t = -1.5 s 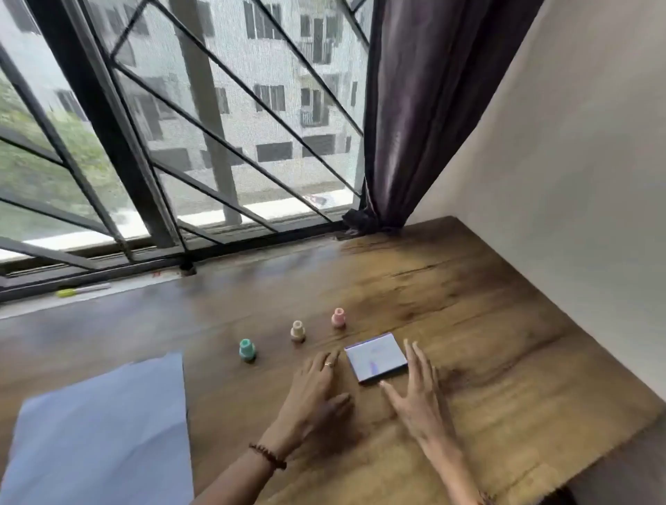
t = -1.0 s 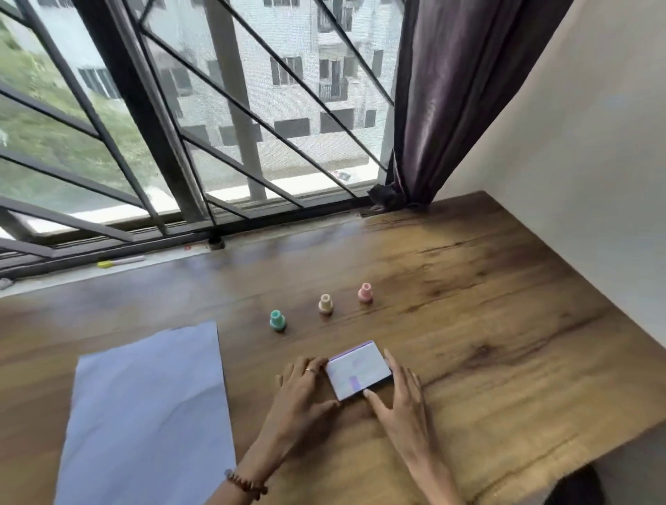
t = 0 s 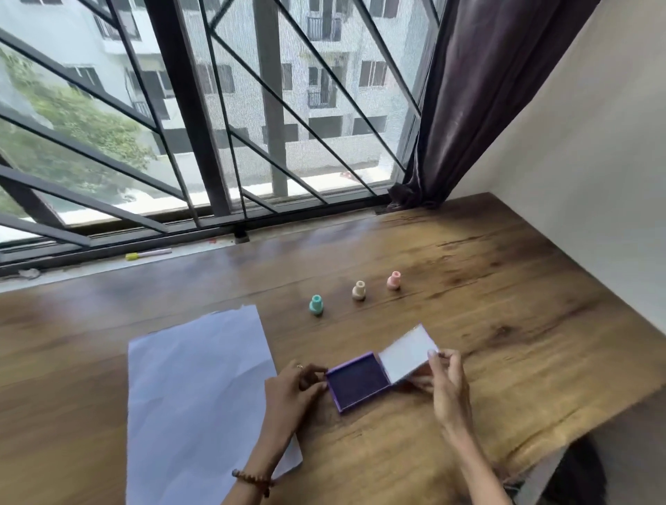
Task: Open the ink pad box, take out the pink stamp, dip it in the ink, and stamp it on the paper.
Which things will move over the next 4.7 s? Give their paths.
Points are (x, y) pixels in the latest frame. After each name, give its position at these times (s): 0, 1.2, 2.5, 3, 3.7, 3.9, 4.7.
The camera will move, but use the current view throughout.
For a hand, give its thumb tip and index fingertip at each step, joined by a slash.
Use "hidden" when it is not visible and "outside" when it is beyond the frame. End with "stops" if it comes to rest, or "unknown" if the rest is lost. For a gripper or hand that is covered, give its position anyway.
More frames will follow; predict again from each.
pink stamp: (394, 280) (400, 282) (378, 359) (367, 366) (359, 374) (351, 376) (339, 380)
left hand: (327, 386)/(329, 370) (393, 293)/(399, 282) (331, 372)/(325, 340) (342, 404)/(327, 360) (349, 409)/(332, 363) stops
right hand: (429, 353)/(429, 359) (396, 285)/(398, 277) (386, 360)/(377, 351) (377, 366)/(368, 360) (353, 371)/(354, 369) (348, 368)/(344, 366) (336, 369)/(331, 368)

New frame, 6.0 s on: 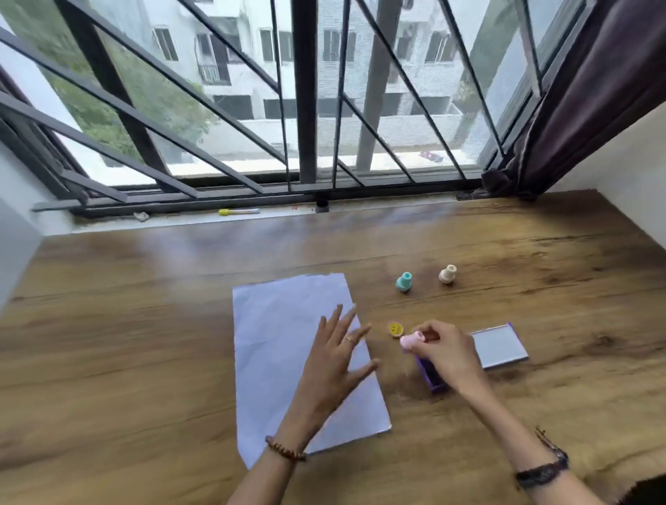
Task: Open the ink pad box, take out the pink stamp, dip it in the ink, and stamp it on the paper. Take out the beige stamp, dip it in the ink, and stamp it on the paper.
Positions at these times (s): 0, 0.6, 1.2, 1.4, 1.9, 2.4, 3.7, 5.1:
pink stamp: (412, 340) (241, 283) (241, 291) (240, 292) (265, 276) (429, 309) (428, 309) (497, 293)
stamp cap with yellow smiley: (395, 329) (395, 329) (395, 329) (395, 329) (395, 329) (395, 329) (418, 309) hidden
left hand: (380, 358)/(369, 319) (242, 340)/(230, 299) (240, 339)/(227, 299) (240, 340)/(228, 302) (239, 340)/(229, 300) (335, 327)/(336, 309) (417, 308)/(423, 305) (450, 300)/(452, 288)
right hand: (403, 341)/(411, 344) (231, 283)/(235, 289) (234, 281)/(240, 288) (238, 284)/(237, 297) (251, 275)/(254, 277) (426, 307)/(423, 305) (427, 315)/(434, 301) (497, 295)/(505, 298)

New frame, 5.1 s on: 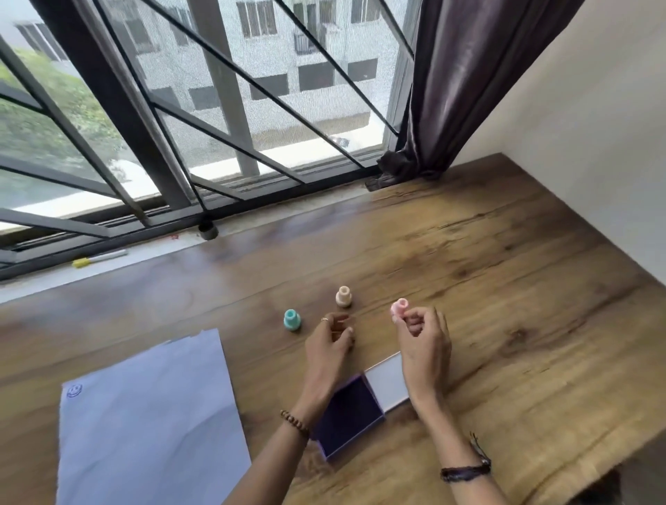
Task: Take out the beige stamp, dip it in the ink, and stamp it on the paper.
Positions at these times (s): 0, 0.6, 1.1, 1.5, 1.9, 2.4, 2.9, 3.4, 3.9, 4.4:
beige stamp: (343, 297) (348, 316) (348, 368) (357, 395) (348, 409) (341, 418) (321, 421) (324, 414) (127, 430) (83, 383)
stamp cap with red heart on yellow: hidden hidden (335, 367) (300, 387) stops
left hand: (349, 329)/(350, 313) (340, 325)/(345, 315) (334, 374)/(343, 366) (306, 394)/(305, 382) (306, 409)/(297, 372) (328, 453)/(311, 393) (328, 453)/(311, 396) (325, 458)/(307, 396) (71, 458)/(61, 414) (79, 466)/(61, 406)
right hand: (396, 315)/(404, 318) (346, 321)/(346, 314) (345, 363)/(350, 374) (356, 388)/(350, 401) (352, 397)/(349, 406) (340, 405)/(340, 414) (322, 426)/(318, 419) (322, 411)/(328, 409) (113, 429)/(120, 429) (88, 378)/(94, 391)

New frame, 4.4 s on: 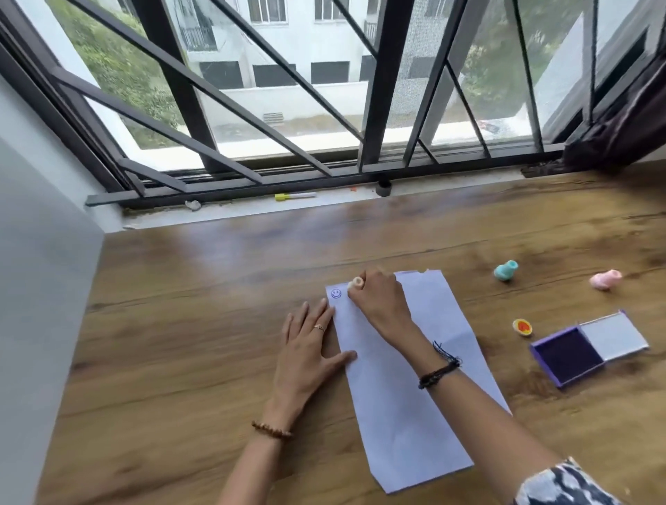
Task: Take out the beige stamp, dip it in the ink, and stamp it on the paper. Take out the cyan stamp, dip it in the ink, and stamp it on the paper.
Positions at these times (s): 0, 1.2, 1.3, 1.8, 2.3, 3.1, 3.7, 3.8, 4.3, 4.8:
beige stamp: (356, 284) (551, 293) (572, 304) (585, 319) (590, 307) (571, 273) (560, 271) stops
cyan stamp: (506, 271) (506, 271) (506, 271) (506, 271) (506, 271) (506, 271) (506, 271) (506, 271) (557, 292) (603, 335)
stamp cap with red heart on yellow: (522, 327) (522, 327) (522, 327) (532, 322) (570, 307) hidden hidden hidden hidden hidden
stamp cap with yellow-green face: hidden hidden hidden hidden hidden hidden hidden hidden (540, 293) (508, 331)
left hand: (353, 347)/(331, 299) (425, 329)/(415, 298) (482, 328)/(479, 304) (541, 323)/(537, 317) (581, 308)/(576, 309) (576, 282)/(585, 277) (501, 284)/(502, 275) (501, 277)/(507, 265) (561, 292)/(551, 286) (524, 333)/(521, 309)
right hand: (361, 281)/(364, 292) (554, 291)/(545, 290) (572, 301)/(566, 301) (578, 325)/(585, 315) (584, 316)/(595, 303) (570, 280)/(568, 271) (534, 289)/(536, 283) (520, 284)/(519, 274) (559, 285)/(555, 292) (606, 330)/(606, 328)

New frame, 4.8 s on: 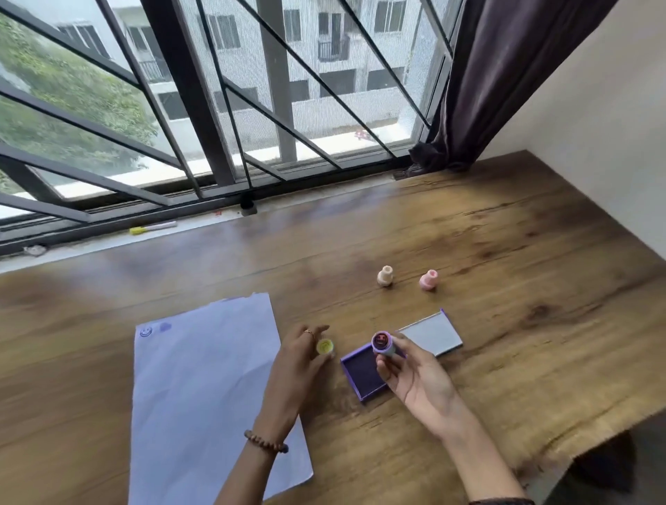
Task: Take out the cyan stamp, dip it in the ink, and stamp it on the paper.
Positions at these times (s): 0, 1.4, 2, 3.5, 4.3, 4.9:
cyan stamp: (384, 344) (331, 349) (175, 321) (345, 327) (359, 334) (337, 321)
stamp cap with yellow-green face: (325, 347) (320, 348) (320, 348) (320, 348) (346, 335) hidden
left hand: (331, 348)/(330, 323) (249, 355)/(244, 327) (162, 376)/(138, 320) (302, 350)/(308, 323) (349, 339)/(357, 331) (339, 339)/(331, 324)
right hand: (387, 338)/(383, 336) (324, 354)/(330, 359) (172, 322)/(177, 314) (341, 327)/(337, 325) (358, 343)/(356, 331) (336, 333)/(337, 320)

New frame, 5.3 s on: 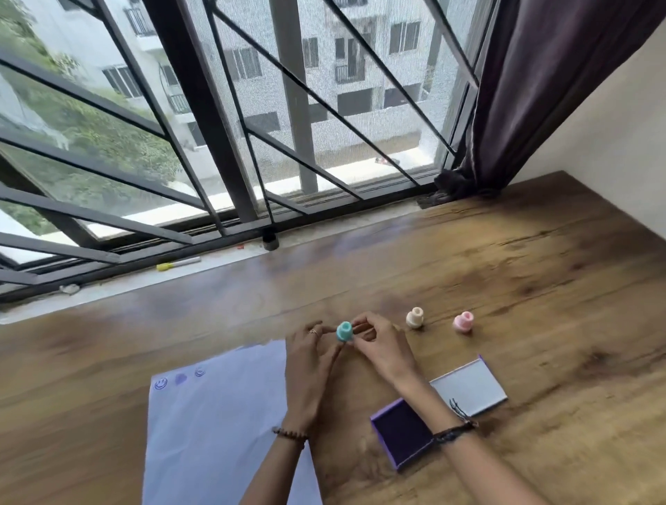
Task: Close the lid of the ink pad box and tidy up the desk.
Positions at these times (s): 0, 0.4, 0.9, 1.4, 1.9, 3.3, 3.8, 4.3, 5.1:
purple ink pad box with white lid: (437, 410) (437, 410) (437, 409) (427, 427) (418, 433) (409, 423) (449, 400) (475, 388) (466, 398)
left hand: (341, 340)/(338, 328) (340, 367)/(340, 348) (395, 461)/(373, 403) (393, 456)/(372, 402) (367, 438)/(372, 405) (365, 438)/(370, 401) (403, 442)/(429, 402) (415, 429)/(434, 385) outside/(225, 469)
right hand: (347, 341)/(348, 330) (382, 354)/(378, 347) (487, 403)/(504, 392) (466, 412)/(475, 412) (426, 456)/(423, 437) (386, 448)/(410, 396) (461, 421)/(464, 398) (457, 418)/(462, 392) (299, 497)/(304, 436)

